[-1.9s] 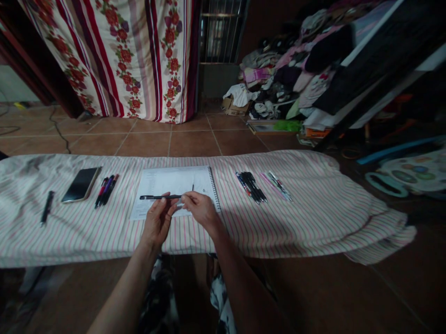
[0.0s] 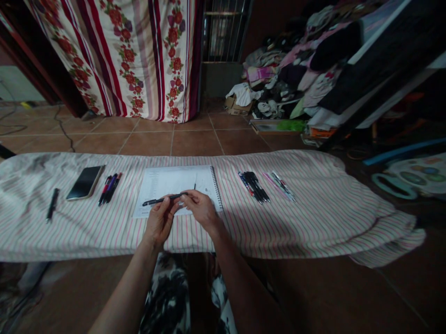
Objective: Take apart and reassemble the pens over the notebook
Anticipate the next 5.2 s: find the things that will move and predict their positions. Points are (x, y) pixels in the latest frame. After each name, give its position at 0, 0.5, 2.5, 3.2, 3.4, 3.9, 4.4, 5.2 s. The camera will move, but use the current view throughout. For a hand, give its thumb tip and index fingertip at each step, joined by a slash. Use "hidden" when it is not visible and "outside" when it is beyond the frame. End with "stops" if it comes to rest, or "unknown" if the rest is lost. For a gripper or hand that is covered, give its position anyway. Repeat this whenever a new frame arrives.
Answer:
black pen barrel: (164, 199) (164, 200) (171, 193) (171, 190) (171, 192) (169, 193) (166, 192) (173, 203)
left hand: (170, 197)/(171, 197) (172, 199)/(172, 197) (164, 178)/(167, 184) (176, 174)/(173, 177) (175, 175)/(172, 174) (174, 176)/(173, 175) (165, 173)/(163, 171) (169, 188)/(164, 186)

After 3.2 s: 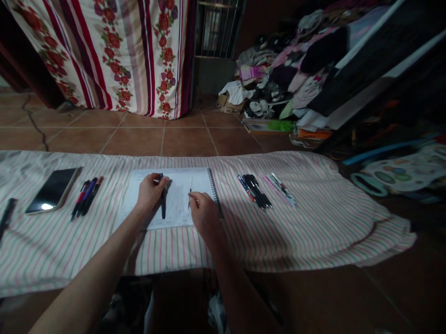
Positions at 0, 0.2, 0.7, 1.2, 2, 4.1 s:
black pen barrel: (164, 198) (163, 199) (162, 201) (157, 200) (166, 213) hidden
left hand: (170, 179)/(165, 182) (168, 180)/(165, 178) (167, 181)/(165, 180) (157, 178)/(154, 175) (161, 195)/(156, 193) unknown
right hand: (193, 199)/(188, 195) (198, 195)/(194, 191) (209, 195)/(204, 190) (192, 198)/(190, 195) (187, 200)/(184, 197) (197, 187)/(191, 186)

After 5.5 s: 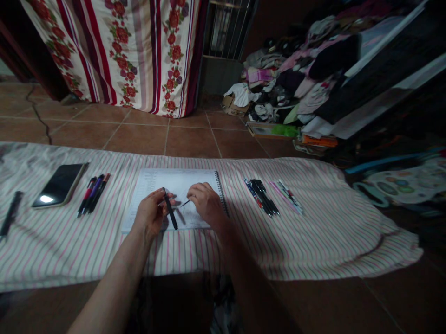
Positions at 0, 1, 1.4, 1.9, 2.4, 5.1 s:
black pen barrel: (170, 210) (168, 197) (167, 191) (169, 191) (170, 191) (193, 192)
thin ink refill: (187, 202) (204, 179) (215, 177) (213, 178) (213, 178) hidden
left hand: (166, 193)/(165, 191) (158, 191)/(157, 190) (155, 192)/(152, 190) (157, 192)/(153, 191) (157, 192)/(153, 190) (202, 199)/(202, 199)
right hand: (190, 196)/(186, 199) (209, 175)/(205, 171) (227, 170)/(224, 172) (222, 172)/(219, 175) (222, 171)/(218, 175) unknown

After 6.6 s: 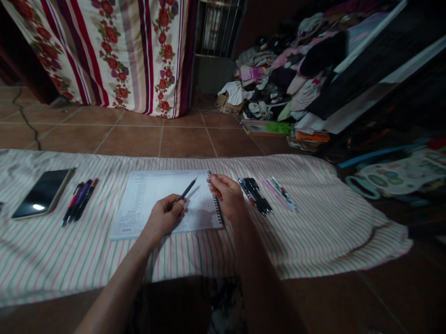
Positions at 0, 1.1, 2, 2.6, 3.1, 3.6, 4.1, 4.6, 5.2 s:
small silver pen tip: (208, 179) (206, 182) (205, 183) (202, 184) (201, 185) (201, 184) (200, 185) (200, 184) (199, 182)
right hand: (211, 176)/(210, 177) (209, 179)/(207, 178) (207, 180)/(205, 179) (203, 182)/(201, 181) (202, 184)/(201, 182) (202, 183)/(199, 180) (199, 184)/(198, 183) (198, 184)/(204, 189) (199, 181)/(195, 178)

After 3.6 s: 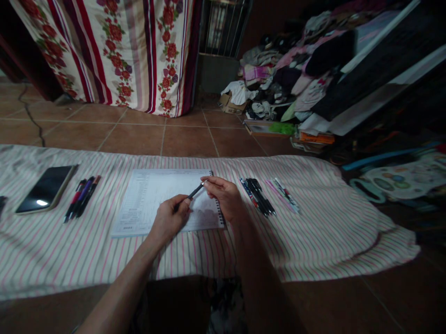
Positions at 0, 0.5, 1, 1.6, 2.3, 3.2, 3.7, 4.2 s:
right hand: (204, 183)/(201, 180) (201, 184)/(200, 183) (200, 184)/(206, 188) (201, 180)/(197, 177) (201, 178)/(200, 182) (200, 180)/(199, 182) (200, 180)/(197, 180) (201, 180)/(196, 178)

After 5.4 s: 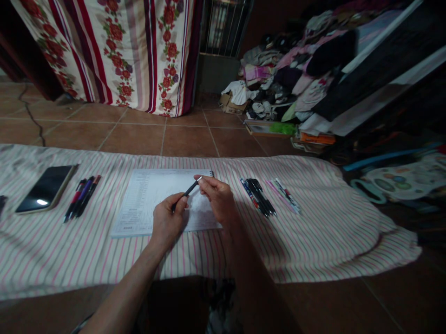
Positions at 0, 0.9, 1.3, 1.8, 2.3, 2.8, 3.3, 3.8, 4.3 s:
black pen barrel: (185, 195) (187, 196) (187, 195) (186, 195) (185, 194) (189, 192) (195, 191) (227, 185) (236, 204)
small silver pen tip: (199, 180) (200, 179) (199, 181) (197, 180) (191, 178) (201, 173) (203, 187) (206, 201) (212, 213)
left hand: (187, 198)/(189, 199) (191, 199)/(194, 204) (189, 200)/(192, 205) (188, 199)/(190, 204) (190, 198)/(190, 199) (173, 185)/(190, 193) (183, 192)/(195, 190) (193, 215)/(201, 213) (195, 235)/(202, 220)
right hand: (200, 179)/(195, 177) (199, 180)/(195, 178) (199, 180)/(195, 179) (198, 181)/(198, 175) (191, 193)/(183, 185) (200, 184)/(195, 176) (194, 183)/(198, 174) (212, 191)/(210, 197) (216, 211)/(216, 209)

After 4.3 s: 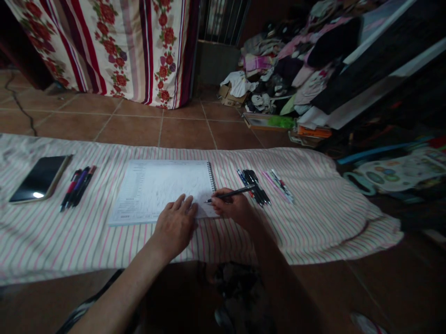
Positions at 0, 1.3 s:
black pen barrel: (231, 193) (236, 185)
right hand: (212, 199)/(212, 198) (220, 188)/(220, 198)

